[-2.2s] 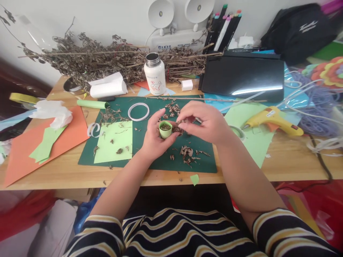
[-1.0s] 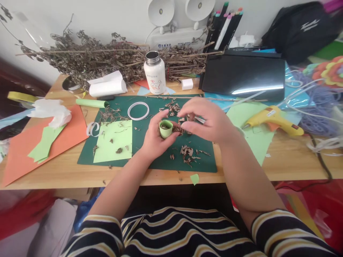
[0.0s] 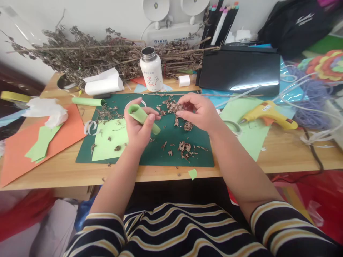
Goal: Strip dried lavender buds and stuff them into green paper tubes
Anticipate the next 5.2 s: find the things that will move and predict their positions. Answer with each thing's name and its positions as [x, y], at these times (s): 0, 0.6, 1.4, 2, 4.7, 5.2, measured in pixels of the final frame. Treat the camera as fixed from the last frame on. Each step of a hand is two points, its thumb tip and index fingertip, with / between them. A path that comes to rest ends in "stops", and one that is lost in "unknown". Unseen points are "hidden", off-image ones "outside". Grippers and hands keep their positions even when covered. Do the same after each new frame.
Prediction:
green paper tube: [144, 119] [165, 133] [166, 133] [166, 130] hidden [161, 124]
clump of dried lavender buds: [181, 109] [174, 118] [165, 124] [167, 125] hidden hidden
clump of dried lavender buds: hidden hidden hidden [182, 121] [190, 129] [193, 128]
left hand: [156, 118]/[146, 102] [177, 136]/[171, 131] [177, 135]/[173, 127] [176, 133]/[173, 123] unknown
right hand: [176, 113]/[177, 108] [173, 123]/[173, 116] [173, 126]/[167, 129] [171, 125]/[165, 121] [192, 129]/[188, 127] [194, 131]/[191, 125]

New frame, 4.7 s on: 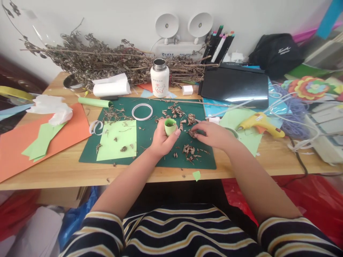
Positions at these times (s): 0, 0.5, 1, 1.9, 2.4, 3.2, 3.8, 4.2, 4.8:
clump of dried lavender buds: [193, 133] [196, 132] [174, 121] [174, 124] [175, 123] hidden hidden hidden hidden
clump of dried lavender buds: [191, 119] [191, 119] [191, 119] [191, 119] [191, 119] [191, 119] [191, 122] [171, 119] [171, 124]
right hand: [196, 133]/[192, 132] [197, 135]/[194, 129] [180, 117]/[175, 121] [181, 118]/[179, 118] [192, 128]/[190, 126] [201, 113]/[197, 116] [200, 126]/[196, 127] [177, 120]/[175, 121] [177, 124]/[179, 128]

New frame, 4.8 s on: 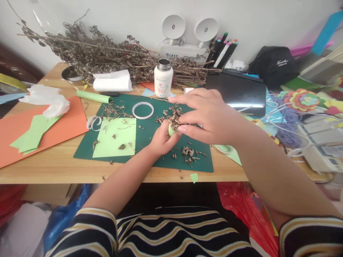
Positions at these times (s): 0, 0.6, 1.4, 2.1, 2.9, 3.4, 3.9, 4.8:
right hand: [182, 125]/[182, 130] [178, 124]/[176, 129] [184, 125]/[178, 120] [179, 123]/[175, 126] [180, 126]/[177, 130] [186, 134]/[179, 131] [174, 128]/[172, 121] [193, 122]/[190, 116]

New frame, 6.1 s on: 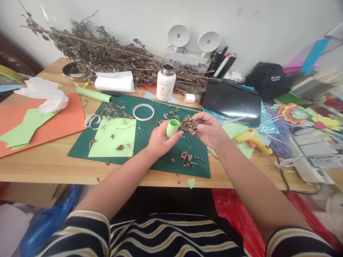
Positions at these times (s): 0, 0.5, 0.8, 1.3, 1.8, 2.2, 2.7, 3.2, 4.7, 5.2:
green paper tube: [173, 128] [172, 128] [170, 127] [164, 124] [160, 112] [159, 110] [175, 126] [173, 132] [173, 129] [171, 128]
large cluster of dried lavender buds: [189, 126] [188, 127] [185, 125] [187, 123] [198, 112] [185, 127] [200, 117] [184, 123] [174, 117] [171, 117]
small pile of dried lavender bits: [186, 158] [186, 158] [186, 158] [186, 158] [186, 158] [186, 158] [186, 158] [186, 158] [190, 156] [194, 148]
left hand: [182, 134]/[176, 128] [182, 133]/[178, 131] [180, 131]/[174, 134] [176, 127]/[168, 130] [170, 111]/[166, 113] [171, 107]/[166, 110] [184, 132]/[178, 133] [181, 135]/[178, 136] [184, 133]/[176, 135] [181, 132]/[176, 134]
right hand: [195, 127]/[193, 120] [194, 130]/[191, 123] [191, 126]/[188, 121] [193, 121]/[190, 118] [198, 114]/[196, 111] [191, 125]/[188, 119] [203, 120]/[201, 114] [183, 127]/[181, 122] [188, 161]/[186, 148] [191, 147]/[186, 141]

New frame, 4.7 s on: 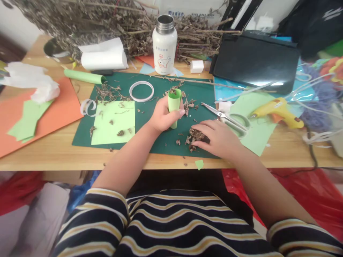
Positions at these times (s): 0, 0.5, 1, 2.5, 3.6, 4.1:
small pile of dried lavender bits: [196, 137] [200, 128] stops
right hand: [193, 142]/[191, 129] [197, 127]/[191, 120] [211, 104]/[207, 103] [181, 101]/[180, 104] [186, 96]/[178, 105] [173, 106]/[175, 111]

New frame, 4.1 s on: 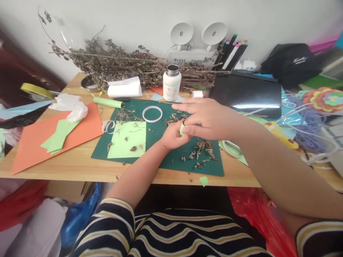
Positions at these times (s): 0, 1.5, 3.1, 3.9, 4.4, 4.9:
right hand: [182, 129]/[183, 132] [200, 119]/[194, 118] [164, 147]/[149, 144] [193, 120]/[188, 124] [204, 148]/[204, 139] [201, 145]/[199, 144]

